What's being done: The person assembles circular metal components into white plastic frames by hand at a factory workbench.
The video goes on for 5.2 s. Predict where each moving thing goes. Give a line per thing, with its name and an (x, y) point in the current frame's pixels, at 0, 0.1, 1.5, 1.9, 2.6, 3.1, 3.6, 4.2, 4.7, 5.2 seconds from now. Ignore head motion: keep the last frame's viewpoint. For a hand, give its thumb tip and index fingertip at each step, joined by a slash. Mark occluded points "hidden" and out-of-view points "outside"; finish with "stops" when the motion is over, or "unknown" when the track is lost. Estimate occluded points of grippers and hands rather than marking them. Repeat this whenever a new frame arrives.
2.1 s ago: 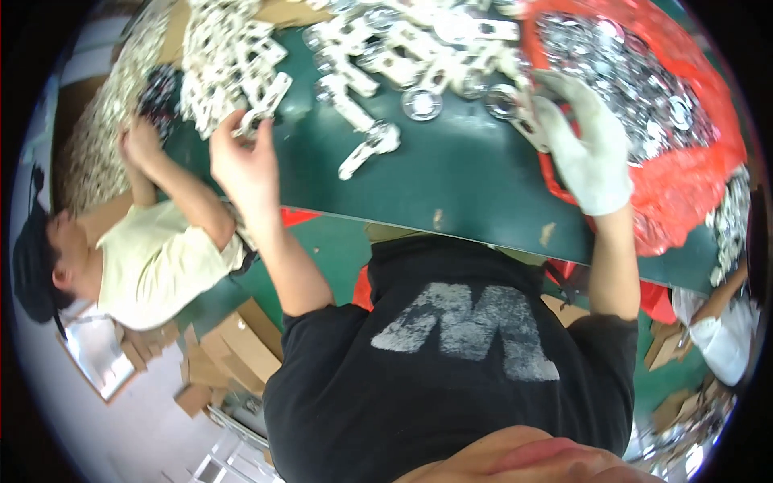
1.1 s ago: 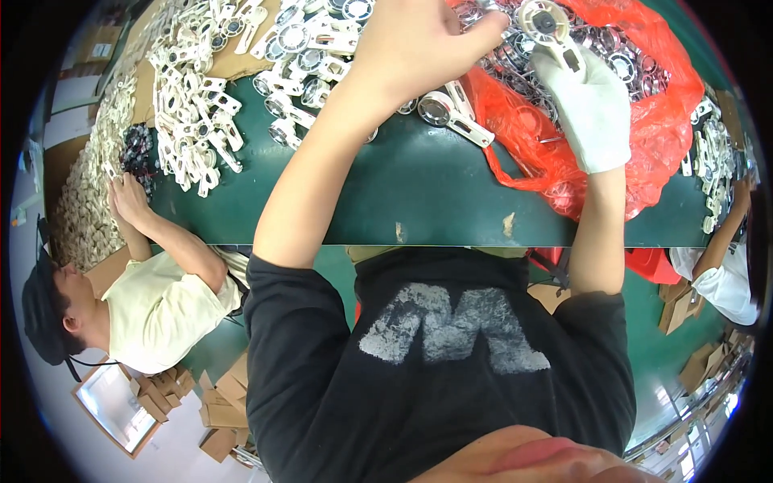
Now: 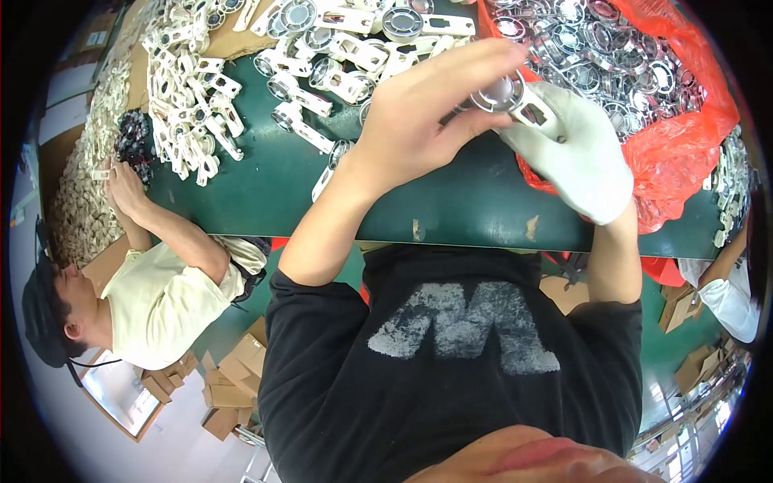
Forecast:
white plastic frame: (522, 105) (535, 118) (464, 76) hidden hidden hidden hidden hidden hidden hidden
round metal cap: (496, 92) (521, 118) hidden hidden hidden hidden hidden hidden hidden hidden
white plastic frame: hidden hidden (210, 124) (554, 67) (633, 53) (529, 115) (513, 114) (506, 131) (515, 122) (518, 119)
round metal cap: hidden hidden hidden hidden hidden (525, 106) (489, 102) (482, 122) (489, 112) (502, 127)
left hand: (503, 119)/(526, 57) (508, 135)/(542, 78) (214, 126)/(196, 122) (514, 102)/(545, 79) outside (506, 129)/(532, 82) (504, 129)/(467, 73) (503, 166)/(509, 96) (491, 138)/(481, 73) (499, 150)/(498, 86)
right hand: (511, 118)/(509, 107) (502, 130)/(500, 133) (489, 98)/(503, 51) (520, 90)/(527, 42) (628, 44)/(611, 32) (507, 129)/(497, 112) (512, 128)/(483, 81) (517, 145)/(487, 120) (522, 131)/(491, 90) (488, 135)/(489, 132)

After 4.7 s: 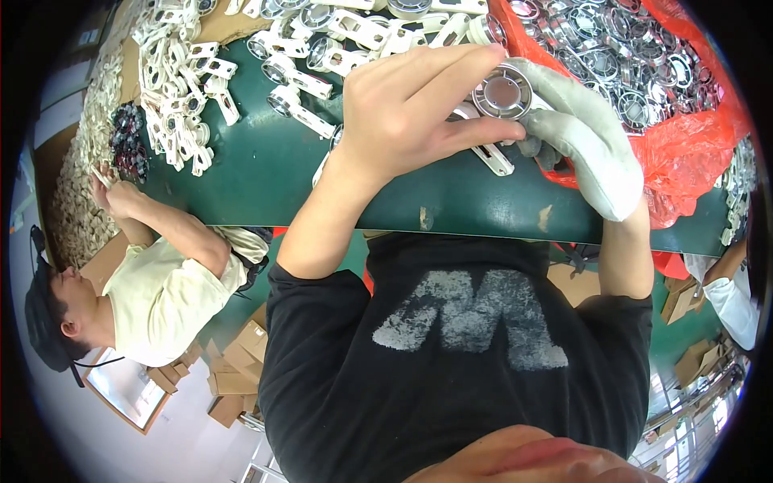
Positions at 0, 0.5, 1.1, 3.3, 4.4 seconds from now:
white plastic frame: (529, 106) (533, 103) (503, 82) hidden hidden
round metal cap: (501, 94) (516, 111) (495, 86) hidden hidden
white plastic frame: hidden hidden hidden (608, 38) (543, 105)
round metal cap: hidden hidden hidden outside (514, 82)
left hand: (503, 122)/(494, 53) (512, 136)/(514, 66) (497, 78)/(515, 60) outside (517, 125)/(529, 65)
right hand: (537, 116)/(503, 71) (501, 120)/(501, 116) (480, 102)/(488, 85) (616, 37)/(591, 10) (540, 109)/(504, 96)

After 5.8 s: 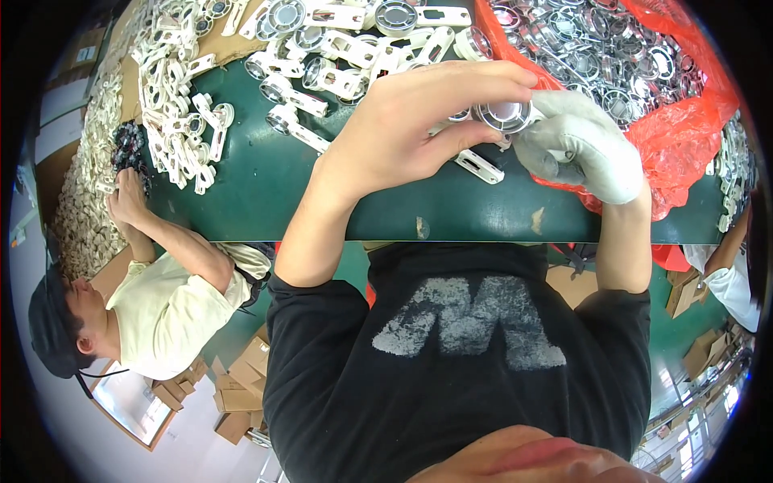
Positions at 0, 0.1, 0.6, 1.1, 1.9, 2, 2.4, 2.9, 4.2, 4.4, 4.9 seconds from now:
white plastic frame: (531, 130) (533, 134) (490, 105) (473, 45) hidden hidden hidden hidden hidden hidden hidden
white plastic frame: hidden hidden hidden hidden (214, 98) (202, 94) (571, 20) (648, 30) (527, 94) (530, 92) (526, 103)
left hand: (484, 132)/(519, 93) (484, 131)/(530, 90) (486, 114)/(507, 80) (319, 45)/(321, 26) (208, 105)/(204, 90) (198, 107)/(193, 92) (534, 80)/(569, 69) (535, 33)/(538, 23) (490, 93)/(519, 49) (481, 101)/(532, 51) (490, 116)/(535, 71)
right hand: (534, 130)/(525, 147) (525, 123)/(515, 141) (476, 140)/(485, 111) (481, 78)/(491, 50) (485, 81)/(487, 49) (492, 74)/(497, 71) (562, 61)/(528, 24) (659, 43)/(629, 23) (517, 117)/(505, 107) (521, 111)/(508, 97) (516, 131)/(501, 113)

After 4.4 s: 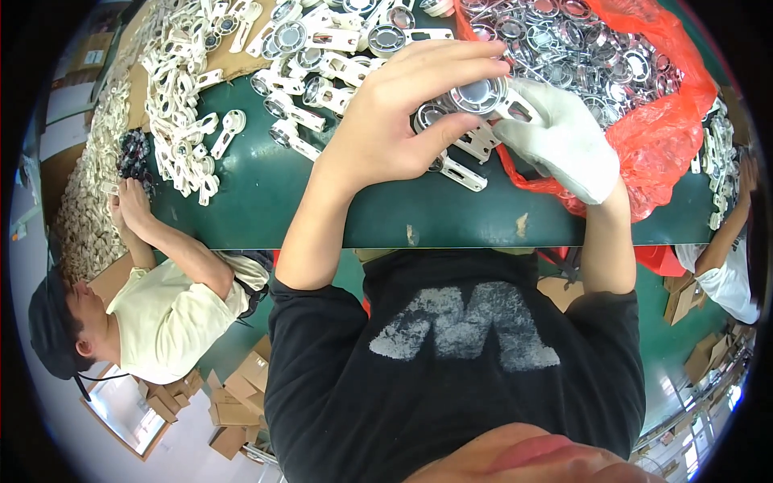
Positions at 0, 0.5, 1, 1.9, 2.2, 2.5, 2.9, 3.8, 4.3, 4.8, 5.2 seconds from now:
white plastic frame: (507, 104) (504, 115) (512, 122) (452, 119) (463, 96) (476, 67) hidden hidden hidden hidden hidden
round metal cap: (478, 91) (476, 103) (486, 114) (446, 123) (449, 99) (456, 70) hidden hidden hidden hidden hidden
white plastic frame: (228, 132) (228, 132) (228, 132) (228, 132) (228, 132) (228, 132) (236, 118) (604, 29) (526, 71) (509, 96) (508, 100)
round metal cap: hidden hidden hidden hidden hidden hidden hidden hidden (507, 56) (486, 87) (487, 83)
left hand: (464, 115)/(506, 66) (472, 128)/(510, 84) (466, 133)/(515, 88) (469, 133)/(471, 99) (463, 97)/(481, 76) (405, 71)/(405, 42) (255, 116)/(238, 100) (507, 26)/(506, 10) (506, 54)/(502, 41) (499, 112)/(488, 61) (487, 112)/(501, 55)
right hand: (499, 122)/(489, 110) (496, 141)/(484, 126) (508, 143)/(484, 131) (440, 136)/(446, 126) (454, 127)/(468, 123) (490, 91)/(493, 68) (486, 97)/(489, 70) (582, 29)/(583, 18) (511, 77)/(520, 53) (489, 105)/(503, 72) (489, 105)/(501, 80)

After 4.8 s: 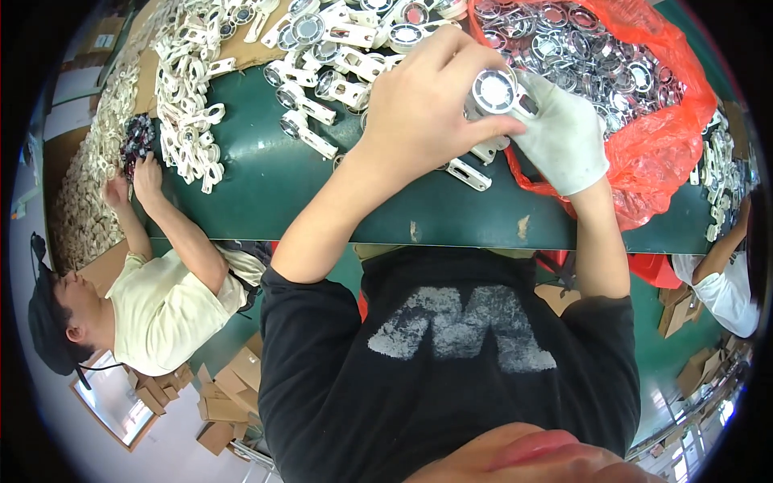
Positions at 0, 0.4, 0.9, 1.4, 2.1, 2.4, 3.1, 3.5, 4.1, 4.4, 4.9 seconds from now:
white plastic frame: (516, 100) (514, 103) (511, 96) (495, 111) (454, 89) hidden hidden hidden hidden hidden hidden
round metal cap: (494, 91) (495, 87) (491, 92) (480, 115) (429, 79) hidden hidden hidden hidden hidden hidden
white plastic frame: hidden hidden hidden hidden hidden hidden (229, 64) (502, 65) (650, 52) (649, 54) (506, 96)
round metal cap: hidden hidden hidden hidden hidden hidden hidden hidden hidden (565, 40) (483, 87)
left hand: (505, 115)/(498, 65) (493, 115)/(511, 60) (486, 112)/(504, 66) (488, 142)/(504, 70) (426, 65)/(435, 57) (336, 29)/(323, 31) (217, 57)/(211, 48) (467, 86)/(494, 70) (579, 62)/(578, 29) (570, 55)/(581, 22) (478, 113)/(490, 64)
right hand: (496, 108)/(511, 78) (496, 108)/(508, 85) (493, 110)/(501, 91) (468, 124)/(465, 125) (453, 120)/(460, 92) (483, 100)/(481, 76) (501, 99)/(494, 85) (533, 89)/(497, 73) (652, 65)/(626, 47) (648, 65)/(625, 60) (514, 112)/(496, 93)

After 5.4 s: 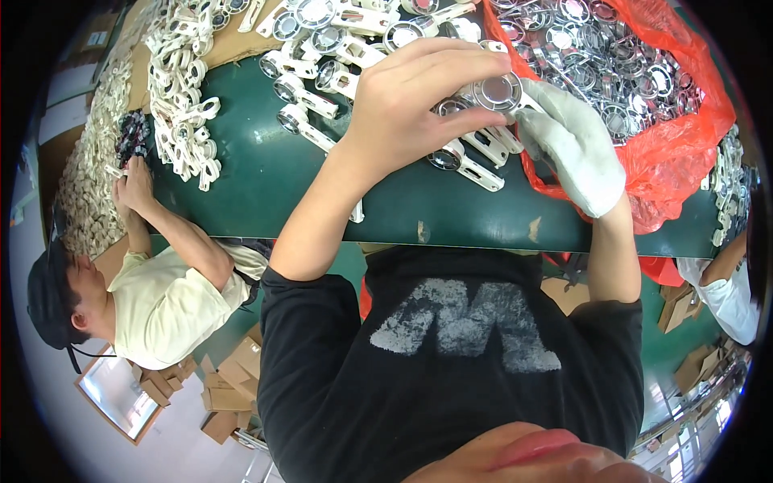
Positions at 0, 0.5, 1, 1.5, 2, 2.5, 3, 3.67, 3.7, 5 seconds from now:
white plastic frame: (522, 100) (527, 112) (510, 121) hidden hidden hidden hidden hidden hidden hidden
round metal cap: (496, 91) (509, 110) (501, 129) hidden hidden hidden hidden hidden hidden hidden
white plastic frame: hidden hidden hidden hidden (199, 58) (561, 52) (653, 55) (530, 100) stops
round metal cap: hidden hidden hidden hidden hidden hidden (550, 45) (508, 85) (507, 85) (513, 102)
left hand: (491, 113)/(503, 65) (499, 127)/(506, 84) (517, 140)/(531, 103) outside (213, 52)/(187, 56) (570, 57)/(538, 38) (536, 46)/(538, 34) (515, 78)/(529, 60) (514, 77)/(527, 58) (529, 108)/(542, 78)
right hand: (531, 118)/(510, 93) (511, 120)/(512, 145) (487, 143)/(491, 119) (532, 99)/(527, 69) (518, 96)/(513, 79) (531, 83)/(544, 41) (657, 58)/(630, 45) (512, 112)/(511, 95) (511, 114)/(510, 96) (506, 123)/(499, 98)

